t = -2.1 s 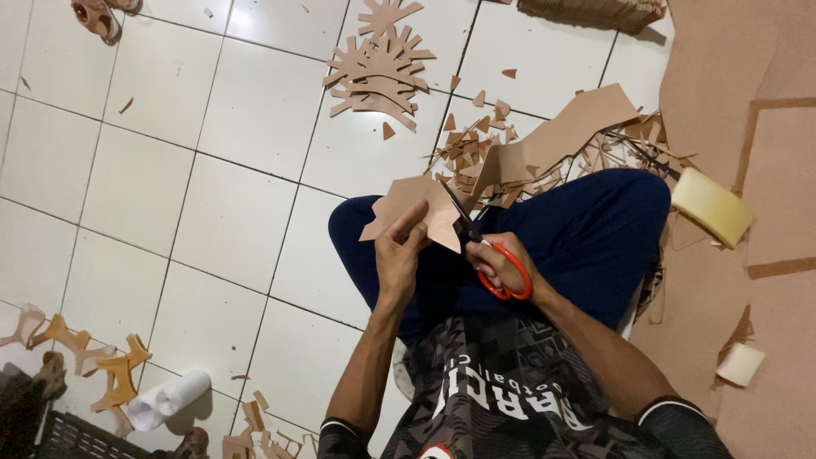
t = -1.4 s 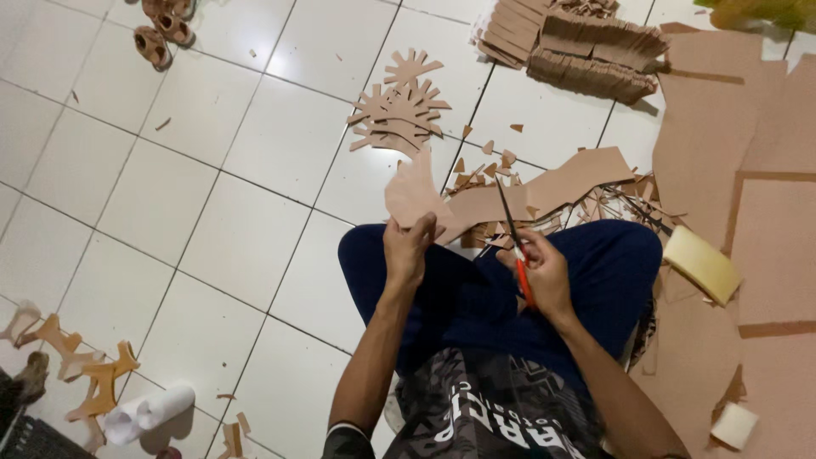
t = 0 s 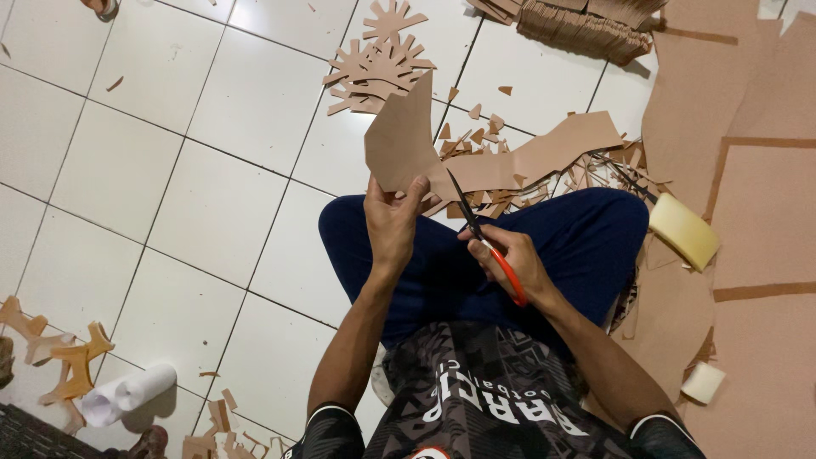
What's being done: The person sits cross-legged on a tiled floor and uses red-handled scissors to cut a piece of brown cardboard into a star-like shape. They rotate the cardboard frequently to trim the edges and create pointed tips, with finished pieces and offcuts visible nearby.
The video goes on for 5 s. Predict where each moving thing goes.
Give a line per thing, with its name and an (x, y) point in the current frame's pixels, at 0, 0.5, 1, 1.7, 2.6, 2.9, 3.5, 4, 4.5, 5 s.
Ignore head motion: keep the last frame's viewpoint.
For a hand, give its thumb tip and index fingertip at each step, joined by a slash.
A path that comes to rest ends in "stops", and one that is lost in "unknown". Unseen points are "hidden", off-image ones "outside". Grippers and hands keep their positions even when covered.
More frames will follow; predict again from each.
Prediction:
red-handled scissors: (485, 242) (485, 242) (492, 236) (500, 240) (497, 246) (500, 245) (503, 245) (497, 232) (492, 240) (490, 242)
brown cardboard star cutout: (404, 143) (406, 146) (432, 157) (449, 181) (458, 209) (467, 221) (477, 228) (413, 138) (420, 152) (424, 154)
left hand: (422, 177)/(411, 161) (422, 178)/(412, 165) (445, 194)/(436, 179) (449, 195)/(439, 175) (447, 191)/(445, 161) (455, 204)/(452, 175) (469, 217)/(464, 181) (389, 147)/(382, 141) (444, 185)/(439, 179) (446, 194)/(442, 192)
right hand: (470, 243)/(463, 241) (468, 244)/(471, 249) (474, 235)/(472, 245) (477, 237)/(472, 243) (479, 246)/(486, 269) (489, 246)/(479, 254) (487, 253)/(483, 265) (480, 227)/(474, 242) (478, 240)/(466, 234) (474, 244)/(467, 243)

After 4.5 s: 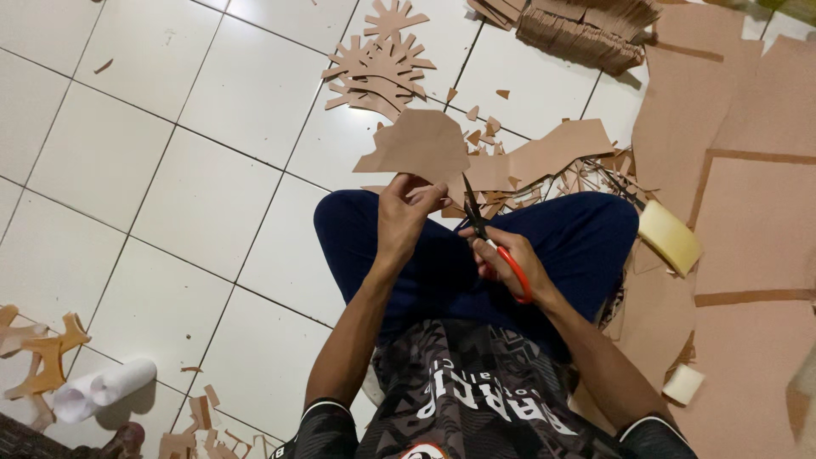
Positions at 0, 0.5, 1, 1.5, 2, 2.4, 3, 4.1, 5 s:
red-handled scissors: (488, 240) (486, 242) (483, 226) (480, 236) (490, 232) (494, 232) (502, 241) (513, 218) (547, 202)
brown cardboard star cutout: (421, 148) (425, 150) (429, 176) (447, 134) (463, 135) (474, 142) (481, 176) (478, 184) (487, 195)
left hand: (444, 183)/(439, 176) (446, 192)/(441, 190) (458, 188)/(456, 184) (446, 179)/(431, 143) (463, 186)/(448, 148) (469, 181)/(461, 153) (464, 156)/(444, 117) (463, 197)/(443, 203) (458, 203)/(445, 195)
right hand: (475, 239)/(462, 233) (471, 243)/(463, 242) (478, 216)/(460, 236) (466, 239)/(459, 233) (479, 232)/(471, 236) (479, 236)/(476, 245) (492, 250)/(476, 250) (504, 219)/(504, 237) (540, 187)/(522, 196)

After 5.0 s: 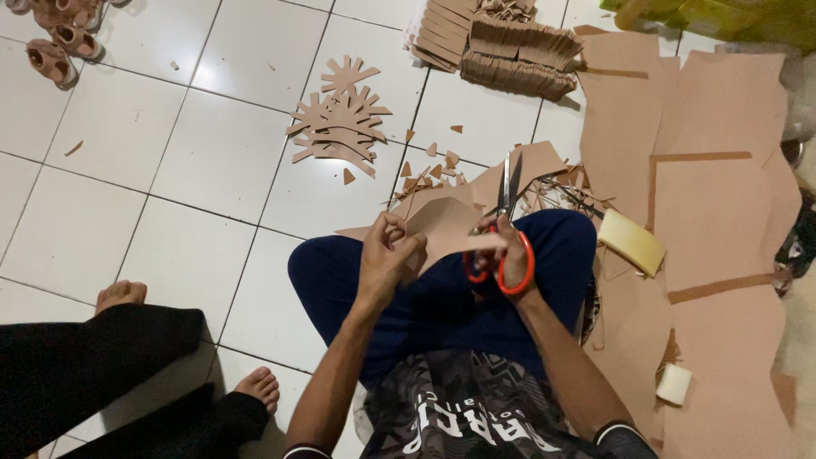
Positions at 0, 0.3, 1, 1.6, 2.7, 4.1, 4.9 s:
red-handled scissors: (502, 227) (508, 225) (462, 272) (459, 265) (463, 268) (475, 263) (471, 258)
brown cardboard star cutout: (446, 227) (452, 199) (427, 176) (432, 176) (431, 190) (436, 223) (443, 226)
left hand: (420, 238)/(407, 232) (426, 219)/(415, 198) (421, 213)/(410, 186) (429, 222)/(417, 195) (419, 212)/(414, 188) (413, 215)/(412, 206) (424, 242)/(413, 244)
right hand: (493, 213)/(479, 224) (474, 213)/(480, 197) (450, 275)/(443, 271) (447, 270)/(442, 262) (450, 273)/(446, 274) (473, 268)/(445, 276) (460, 256)/(463, 278)

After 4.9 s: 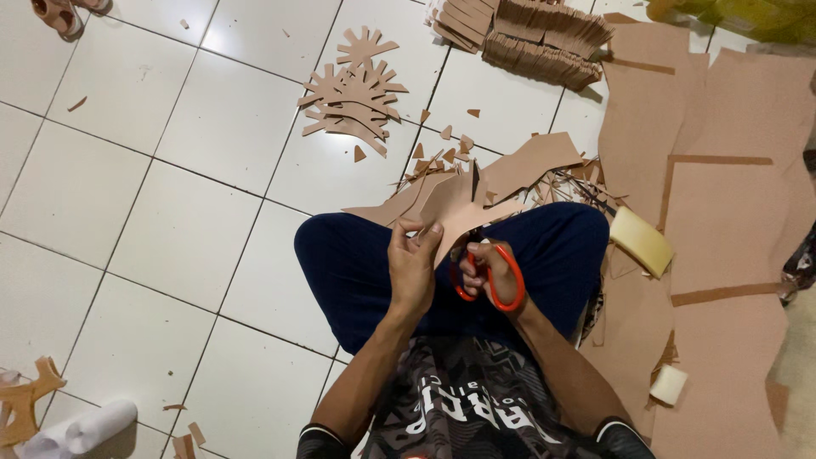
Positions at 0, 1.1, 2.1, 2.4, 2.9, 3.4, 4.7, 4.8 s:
red-handled scissors: (483, 245) (513, 217) (475, 255) (475, 254) (477, 256) (483, 253) (485, 248) (484, 246)
brown cardboard star cutout: (458, 210) (461, 209) (445, 169) (445, 167) (445, 170) (460, 195) (458, 217) (459, 218)
left hand: (437, 225)/(425, 226) (425, 192)/(398, 164) (429, 192)/(431, 180) (430, 191)/(431, 180) (432, 193)/(434, 181) (445, 213)/(446, 206) (441, 214)/(425, 217) (442, 218)/(426, 223)
right hand: (473, 242)/(473, 265) (480, 211)/(483, 195) (465, 259)/(455, 253) (464, 259)/(456, 252) (463, 260)/(464, 272) (468, 256)/(467, 272) (483, 243)/(464, 260) (479, 243)/(471, 261)

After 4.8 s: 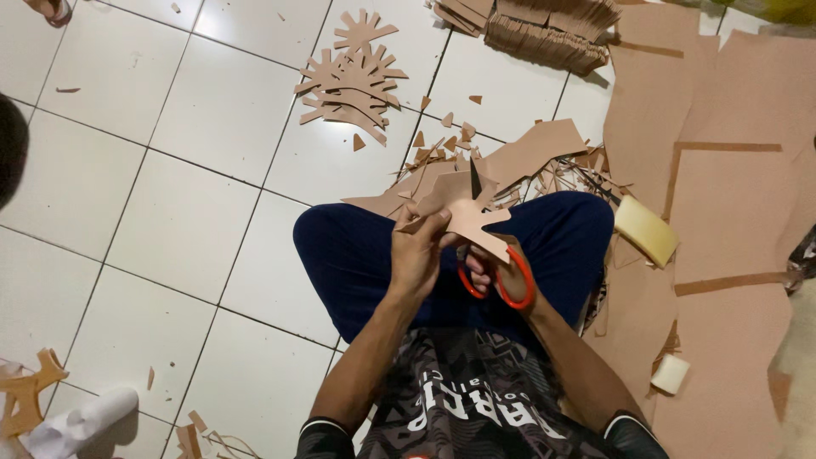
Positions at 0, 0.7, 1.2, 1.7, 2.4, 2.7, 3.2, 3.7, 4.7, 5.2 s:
red-handled scissors: (487, 240) (487, 240) (511, 211) (495, 218) (467, 235) (470, 236) (473, 241) (473, 246) (477, 243) (482, 241)
brown cardboard star cutout: (462, 210) (473, 206) (463, 198) (445, 161) (442, 151) (443, 153) (443, 158) (454, 170) (449, 197) (452, 207)
left hand: (444, 211)/(427, 215) (456, 219)/(444, 218) (445, 207)/(419, 160) (445, 187)/(432, 162) (439, 187)/(427, 160) (441, 190)/(428, 162) (443, 192)/(430, 165) (429, 173)/(438, 144) (445, 192)/(440, 184) (442, 202)/(424, 207)
right hand: (482, 237)/(474, 255) (474, 238)/(471, 259) (481, 214)/(485, 195) (466, 216)/(471, 201) (457, 238)/(447, 232) (461, 238)/(449, 233) (457, 242)/(454, 251) (459, 254)/(454, 252) (472, 248)/(458, 259) (475, 240)/(470, 261)

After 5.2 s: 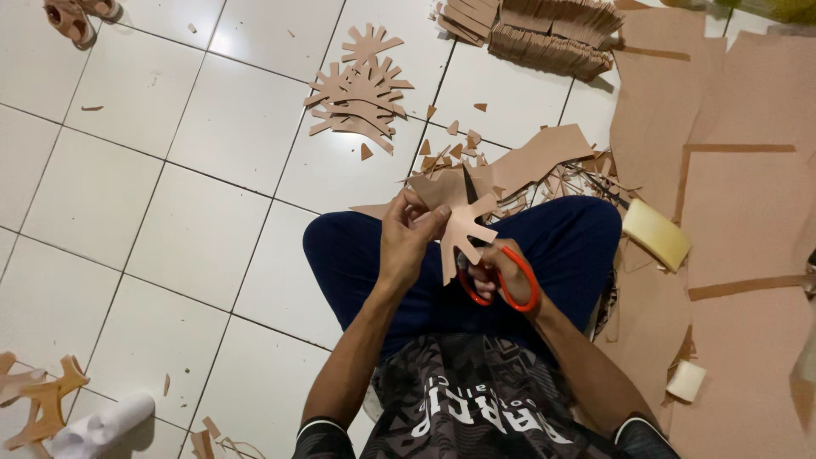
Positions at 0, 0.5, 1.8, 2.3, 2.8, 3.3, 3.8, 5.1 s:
red-handled scissors: (486, 246) (486, 246) (489, 257) (520, 207) (476, 250) stops
brown cardboard star cutout: (455, 213) (467, 209) (427, 219) (470, 186) (433, 161) (445, 170) (441, 176) (447, 210)
left hand: (445, 208)/(428, 213) (458, 210)/(445, 213) (437, 208)/(434, 195) (457, 212)/(450, 191) (431, 183)/(420, 163) (445, 200)/(433, 177) (448, 200)/(410, 160) (438, 219)/(429, 206)
right hand: (479, 245)/(475, 266) (476, 235)/(476, 254) (475, 260)/(477, 273) (486, 203)/(491, 190) (468, 249)/(458, 252) (465, 245)/(456, 242) (462, 253)/(462, 259) (472, 251)/(464, 266)

